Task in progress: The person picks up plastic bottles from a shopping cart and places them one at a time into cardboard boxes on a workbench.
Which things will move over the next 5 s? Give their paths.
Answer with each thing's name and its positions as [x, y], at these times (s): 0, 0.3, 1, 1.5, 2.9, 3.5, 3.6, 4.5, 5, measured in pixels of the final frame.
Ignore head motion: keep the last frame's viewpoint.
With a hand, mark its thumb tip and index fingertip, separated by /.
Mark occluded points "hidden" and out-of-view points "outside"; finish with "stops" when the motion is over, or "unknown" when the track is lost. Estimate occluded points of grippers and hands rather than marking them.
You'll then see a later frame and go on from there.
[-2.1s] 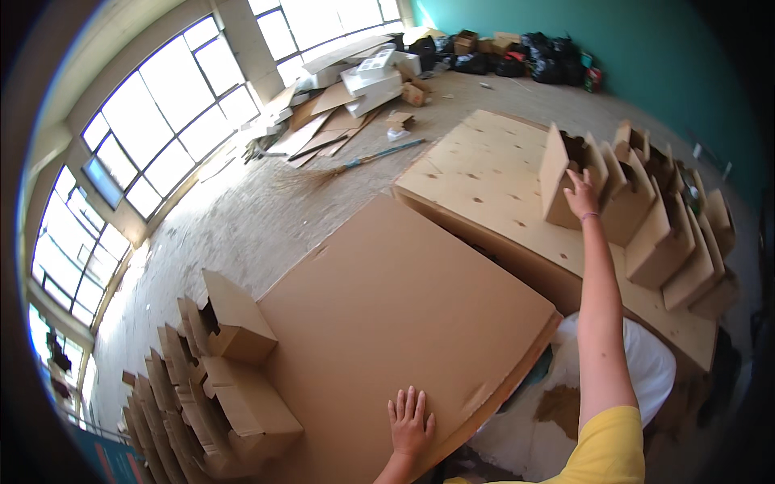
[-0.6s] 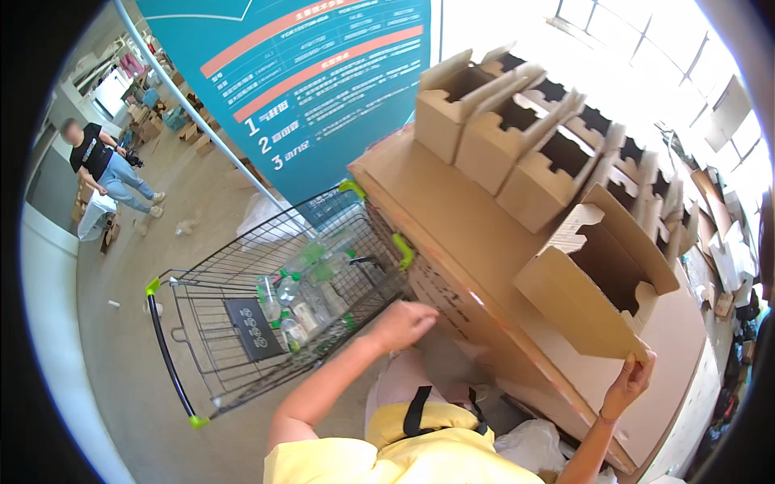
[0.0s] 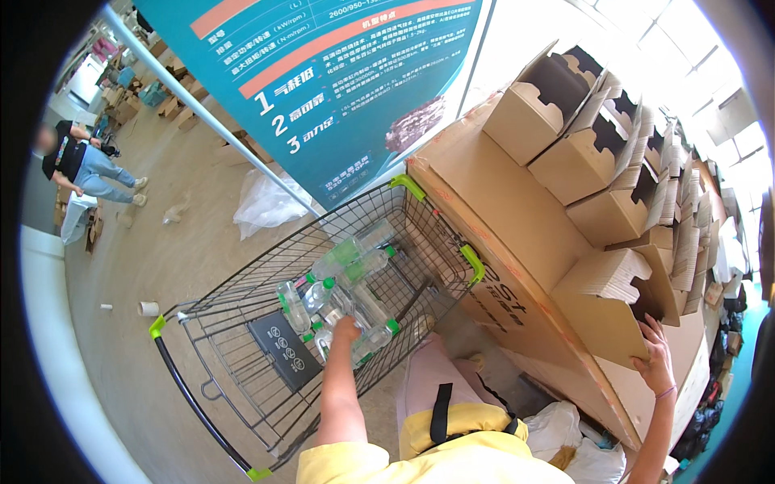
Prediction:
brown cardboard box: [612, 305] [614, 309] [623, 309] [634, 327] [610, 309] [610, 319] stops
clear plastic bottle with green cap: [339, 333] [352, 335] [361, 262] [672, 316] hidden hidden hidden hidden hidden
left hand: [361, 331]/[354, 321] [383, 355]/[375, 328] [376, 269]/[349, 248] [650, 333]/[674, 289] [351, 294]/[343, 288] [333, 300]/[332, 299] [333, 302]/[332, 301] [329, 291]/[327, 292] [324, 300]/[324, 299]
right hand: [633, 363]/[634, 340] [637, 372]/[640, 361] [625, 370]/[632, 360] [622, 372]/[627, 369] [636, 373]/[641, 369] [641, 373]/[643, 379] [639, 375]/[641, 381] [636, 371]/[638, 374] [637, 366]/[639, 370]

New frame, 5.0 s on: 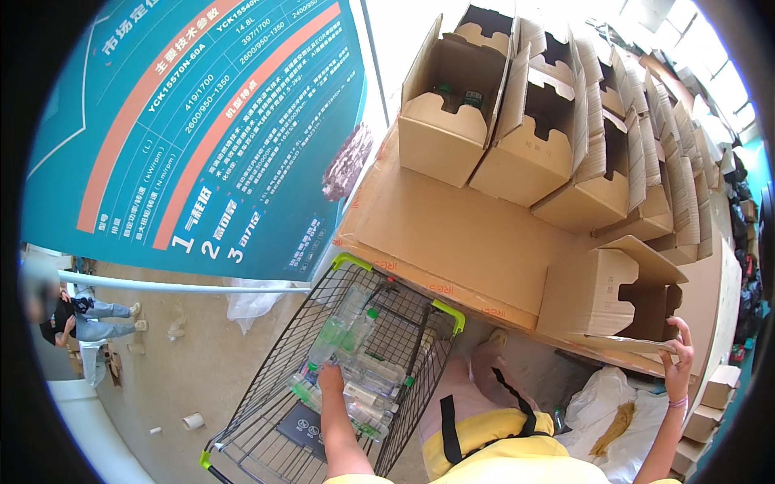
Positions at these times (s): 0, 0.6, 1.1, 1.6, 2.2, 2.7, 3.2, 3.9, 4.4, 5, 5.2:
brown cardboard box: [612, 302] [622, 301] [641, 318] [652, 308] [655, 310] [637, 305] [611, 303] [471, 236] [438, 196] hidden hidden
clear plastic bottle with green cap: [327, 353] [381, 361] [671, 327] [628, 305] [593, 289] [593, 289] hidden hidden hidden hidden hidden
left hand: [335, 372]/[334, 371] [365, 390]/[351, 380] [675, 338]/[682, 314] [594, 325]/[592, 318] [648, 313]/[650, 286] [627, 272]/[645, 226] [566, 338]/[622, 287] [405, 253]/[462, 204] [365, 221]/[404, 169] [624, 349]/[650, 325] [629, 365]/[650, 343]
right hand: [658, 350]/[662, 348] [646, 355]/[651, 348] [639, 358]/[646, 357] [640, 353]/[646, 351] [639, 348]/[665, 318] [639, 321]/[662, 300] [633, 328]/[626, 313] [530, 287]/[527, 254] [500, 274]/[492, 246] [666, 380]/[665, 376] [682, 414]/[684, 413]

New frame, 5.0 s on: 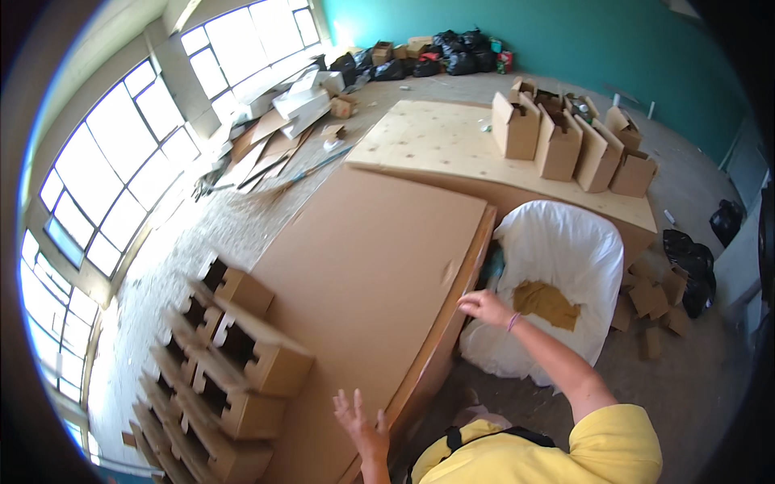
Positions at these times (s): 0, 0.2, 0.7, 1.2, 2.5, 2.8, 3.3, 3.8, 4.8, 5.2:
brown cardboard box: [557, 143] [557, 143] [558, 143] [554, 151] [297, 453] [302, 454] [308, 451] [298, 464] [278, 478] [275, 481]
clear plastic bottle with green cap: hidden hidden hidden hidden outside outside outside outside [337, 442] hidden
left hand: [381, 416]/[354, 393] [426, 373]/[404, 345] [432, 366]/[411, 342] [431, 373]/[413, 347] outside outside outside outside [333, 461]/[323, 444] [305, 434]/[305, 431]
right hand: [461, 306]/[458, 303] [537, 210]/[538, 201] [548, 152]/[551, 143] [569, 150]/[571, 150] [334, 408]/[329, 402] [336, 413]/[313, 410] [349, 435]/[343, 430] [348, 435]/[343, 433] [337, 461]/[336, 457] [333, 457]/[330, 453]

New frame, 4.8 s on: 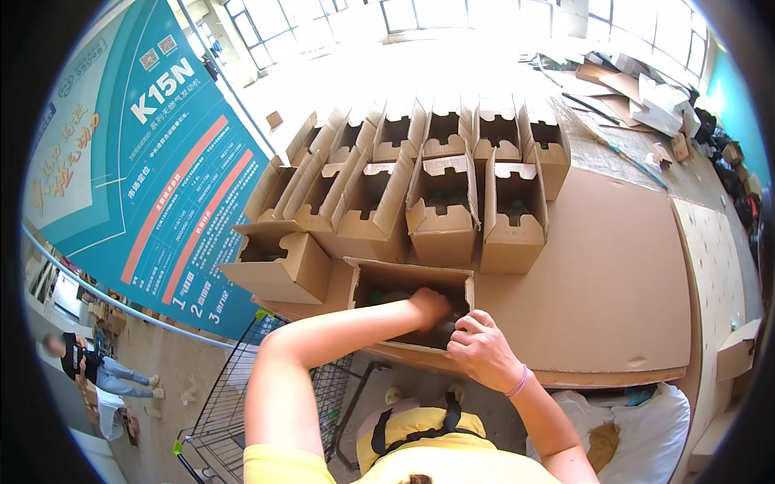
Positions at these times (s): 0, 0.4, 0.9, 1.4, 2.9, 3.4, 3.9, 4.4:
brown cardboard box: [412, 312] [415, 308] [432, 304] [478, 306] [436, 305] [503, 307] [488, 308] [443, 311]
clear plastic bottle with green cap: hidden hidden hidden [315, 386] [319, 401] [332, 408] stops
left hand: [422, 334]/[435, 316] [445, 299]/[446, 297] [284, 375]/[281, 372] [338, 408]/[329, 416] [316, 403]/[309, 403] [316, 389]/[304, 383] [316, 390]/[297, 380] [296, 373]/[278, 370]
right hand: [452, 355]/[458, 354] [457, 351]/[462, 347] [490, 334]/[493, 328] [518, 336]/[529, 330] [490, 330]/[489, 322] [547, 338]/[557, 329] [534, 333]/[546, 325] [491, 341]/[496, 338]

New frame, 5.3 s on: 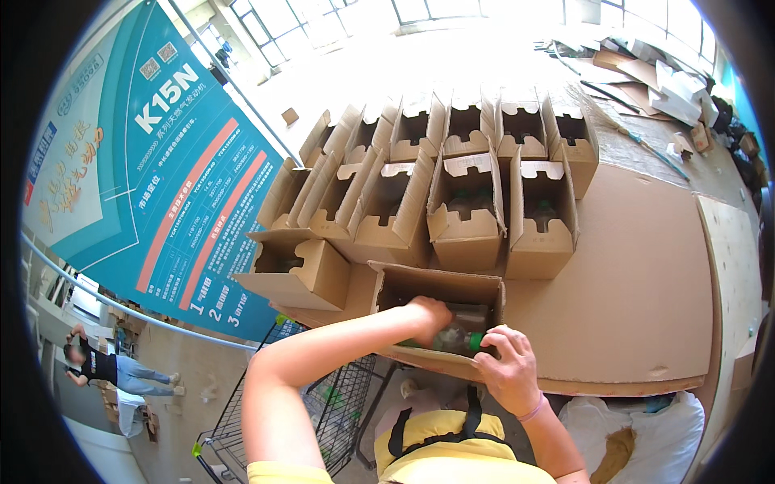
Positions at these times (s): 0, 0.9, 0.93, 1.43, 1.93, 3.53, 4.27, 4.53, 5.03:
brown cardboard box: [438, 317] [432, 315] [428, 316] [428, 319] [437, 324] [613, 165] [613, 159] stops
clear plastic bottle with green cap: [453, 340] [437, 319] [437, 319] hidden hidden hidden hidden hidden hidden
left hand: [423, 349]/[439, 322] [437, 319]/[436, 288] [421, 323]/[417, 288] [405, 290]/[390, 250] [377, 358]/[423, 317] [624, 190]/[603, 162] [631, 387]/[649, 356] [630, 388]/[649, 361] [634, 392]/[650, 363]
right hand: [482, 362]/[483, 361] [489, 355]/[516, 319] [489, 355]/[516, 319] [494, 332]/[523, 309] [503, 334]/[512, 329] [646, 451]/[653, 443] [722, 381]/[734, 375] unknown

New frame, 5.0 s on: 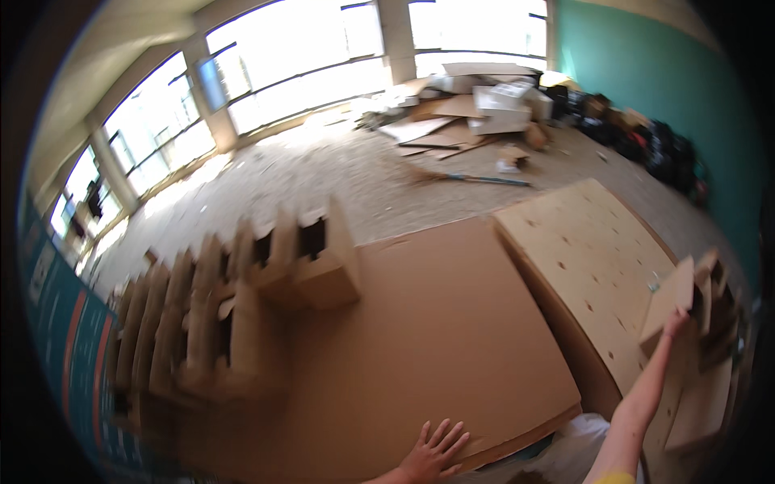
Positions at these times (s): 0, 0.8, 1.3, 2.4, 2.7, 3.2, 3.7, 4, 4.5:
brown cardboard box: [670, 305] [337, 415] [248, 412] [222, 425] [206, 432] [196, 446] [188, 440] [202, 433] [244, 428]
clear plastic bottle with green cap: hidden hidden outside outside [142, 474] [218, 438] [263, 437] hidden hidden
left hand: [460, 465]/[465, 434] outside outside outside [135, 475]/[135, 465] [211, 458]/[206, 423] [250, 436]/[254, 435] [190, 436]/[186, 424] outside
right hand: [672, 312]/[673, 304] [408, 417]/[414, 400] [282, 437]/[281, 428] [240, 465]/[235, 452] [238, 468]/[238, 463] [231, 478]/[233, 473] [225, 475]/[227, 472] [234, 466]/[234, 460] [256, 460]/[251, 450]

